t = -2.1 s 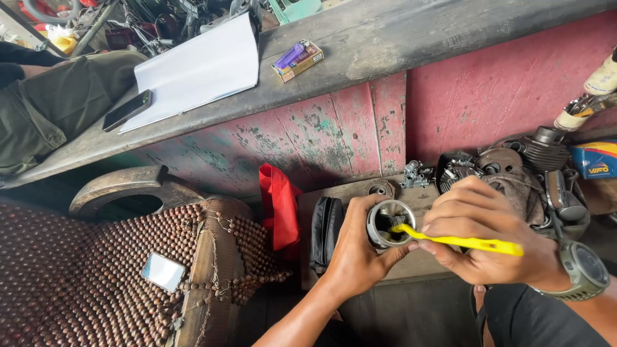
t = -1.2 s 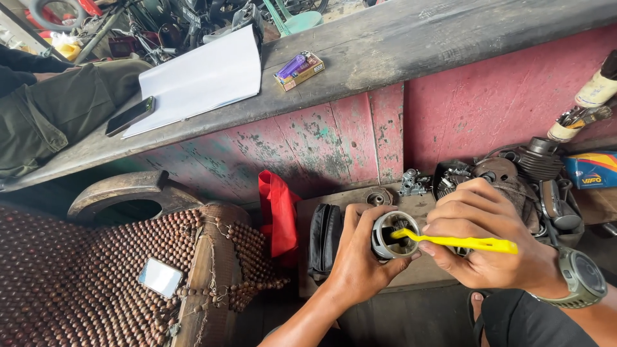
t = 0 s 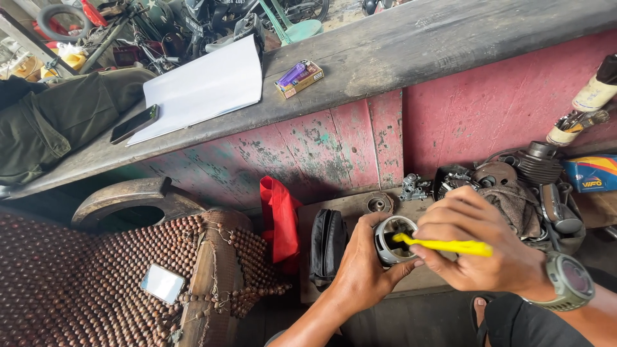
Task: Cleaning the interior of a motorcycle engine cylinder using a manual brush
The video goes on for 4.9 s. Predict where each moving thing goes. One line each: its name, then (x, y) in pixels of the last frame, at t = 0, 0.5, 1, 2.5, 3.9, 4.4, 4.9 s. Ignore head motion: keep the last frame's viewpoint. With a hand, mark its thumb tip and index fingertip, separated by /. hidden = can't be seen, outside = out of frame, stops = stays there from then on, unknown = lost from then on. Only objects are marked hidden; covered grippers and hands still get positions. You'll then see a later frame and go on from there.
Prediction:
hollow silver metal piston: (396, 240) (395, 240) (395, 241) (395, 240) (418, 218) (408, 224) (405, 226)
yellow-handled wire brush: (443, 245) (445, 242) (438, 245) (437, 233) (466, 222) (455, 229) (453, 230)
left hand: (420, 264)/(389, 220) (420, 264)/(382, 220) (419, 266)/(383, 221) (421, 268)/(392, 221) (445, 236)/(420, 204) (431, 243)/(406, 203) (431, 248)/(399, 206)
right hand: (414, 247)/(416, 237) (416, 244)/(422, 233) (410, 248)/(414, 235) (412, 242)/(421, 235) (438, 227)/(440, 215) (428, 234)/(430, 224) (425, 236)/(431, 224)

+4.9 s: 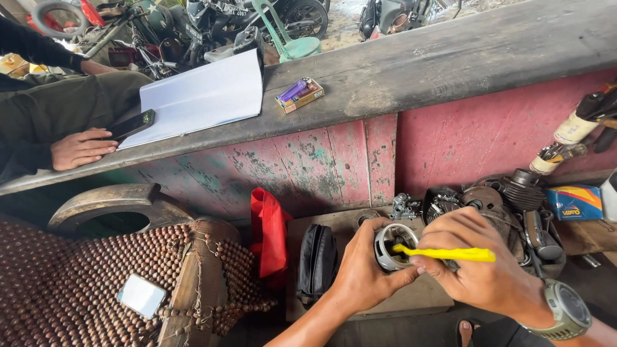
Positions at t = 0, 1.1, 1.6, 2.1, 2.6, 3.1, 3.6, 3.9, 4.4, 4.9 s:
yellow-handled wire brush: (443, 254) (454, 255) (437, 264) (451, 255) (505, 228) (517, 252) (448, 260) (448, 266) (460, 256) (451, 253)
left hand: (421, 270)/(390, 227) (422, 270)/(390, 229) (413, 268)/(387, 229) (417, 267)/(389, 228) (416, 260)/(384, 215) (414, 260)/(395, 220) (412, 274)/(394, 221) (416, 268)/(397, 224) (425, 275)/(398, 231) (418, 271)/(400, 233)
right hand: (416, 258)/(422, 246) (426, 256)/(432, 248) (410, 263)/(414, 256) (426, 257)/(429, 245) (476, 219)/(483, 211) (483, 247)/(487, 234) (417, 262)/(420, 246) (417, 265)/(418, 249) (427, 259)/(434, 242) (420, 258)/(425, 241)

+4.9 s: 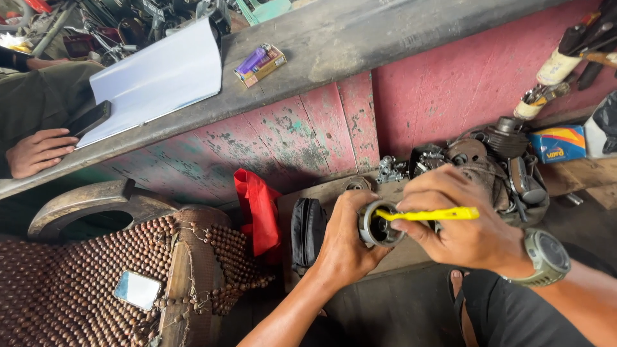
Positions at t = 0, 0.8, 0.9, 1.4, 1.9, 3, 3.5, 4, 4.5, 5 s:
yellow-handled wire brush: (426, 215) (428, 225) (425, 224) (425, 228) (432, 230) (424, 234) (427, 233) (427, 233) (431, 231) (427, 219)
left hand: (397, 235)/(376, 199) (395, 233)/(370, 197) (392, 233)/(369, 196) (395, 235)/(372, 199) (395, 234)/(370, 198) (396, 235)/(373, 201) (396, 236)/(375, 201) (400, 241)/(373, 203) (405, 244)/(370, 198) (408, 251)/(381, 205)
right hand: (396, 223)/(400, 205) (394, 226)/(404, 214) (392, 226)/(399, 213) (392, 228)/(398, 213) (399, 231)/(403, 217) (392, 233)/(395, 221) (393, 235)/(400, 223) (397, 233)/(401, 220) (399, 229)/(405, 217) (396, 228)/(405, 213)

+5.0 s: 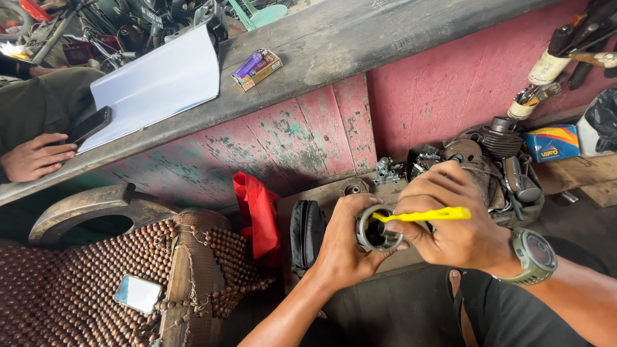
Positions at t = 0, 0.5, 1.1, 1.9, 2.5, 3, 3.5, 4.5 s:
yellow-handled wire brush: (420, 216) (422, 227) (425, 222) (425, 221) (426, 212) (424, 212) (434, 212) (425, 206)

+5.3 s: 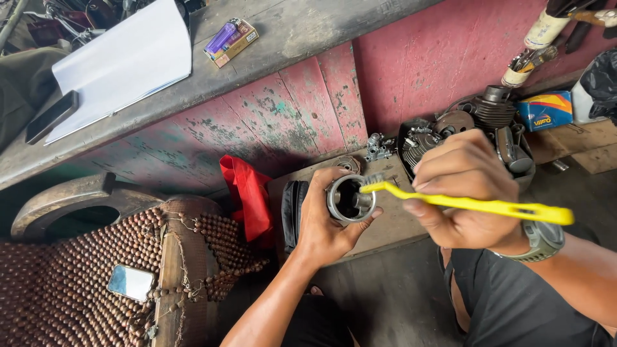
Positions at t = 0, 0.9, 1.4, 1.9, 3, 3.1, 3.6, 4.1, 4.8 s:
hollow silver metal piston: (351, 199) (357, 195) (356, 197) (357, 197) (356, 199) (357, 199) (359, 199) (362, 201) (367, 205)
yellow-handled wire brush: (458, 202) (463, 218) (417, 223) (438, 205) (470, 155) (446, 174) (455, 159) (477, 158) (456, 160)
left hand: (377, 212)/(345, 174) (372, 212)/(346, 173) (375, 217)/(347, 177) (377, 213)/(343, 176) (379, 217)/(346, 177) (379, 215)/(347, 177) (380, 219)/(350, 176) (382, 225)/(355, 177) (385, 230)/(362, 180)
right hand: (411, 200)/(423, 190) (419, 210)/(431, 201) (374, 221)/(384, 204) (392, 199)/(404, 193) (433, 164)/(439, 156) (407, 189)/(413, 182) (415, 173)/(424, 161) (435, 164)/(444, 156) (421, 174)/(422, 163)

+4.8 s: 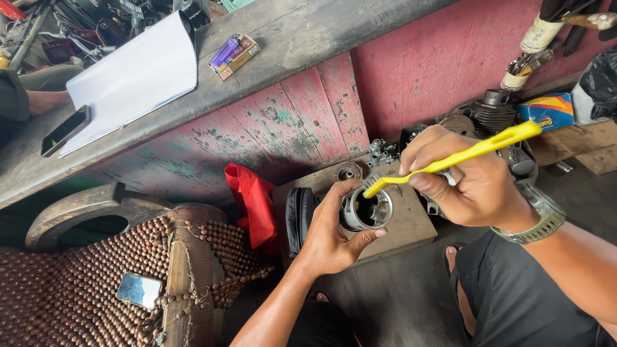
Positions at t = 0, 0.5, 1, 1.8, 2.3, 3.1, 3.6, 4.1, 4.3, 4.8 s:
hollow silver metal piston: (366, 208) (365, 205) (370, 208) (336, 228) stops
yellow-handled wire brush: (448, 162) (431, 154) (427, 157) (380, 168) (375, 169) (385, 159) (386, 160) (386, 162) (388, 160) (393, 157)
left hand: (384, 232)/(361, 185) (383, 229)/(361, 184) (388, 230)/(366, 187) (355, 248)/(329, 207) (350, 251)/(327, 209) (353, 248)/(328, 202) stops
right hand: (416, 177)/(416, 166) (406, 174)/(403, 169) (404, 180)/(400, 175) (364, 188)/(360, 183) (356, 193)/(352, 185) (369, 185)/(366, 164) (368, 187)/(368, 168) (365, 186)/(369, 183) (369, 187)/(372, 172) (372, 183)/(377, 168)

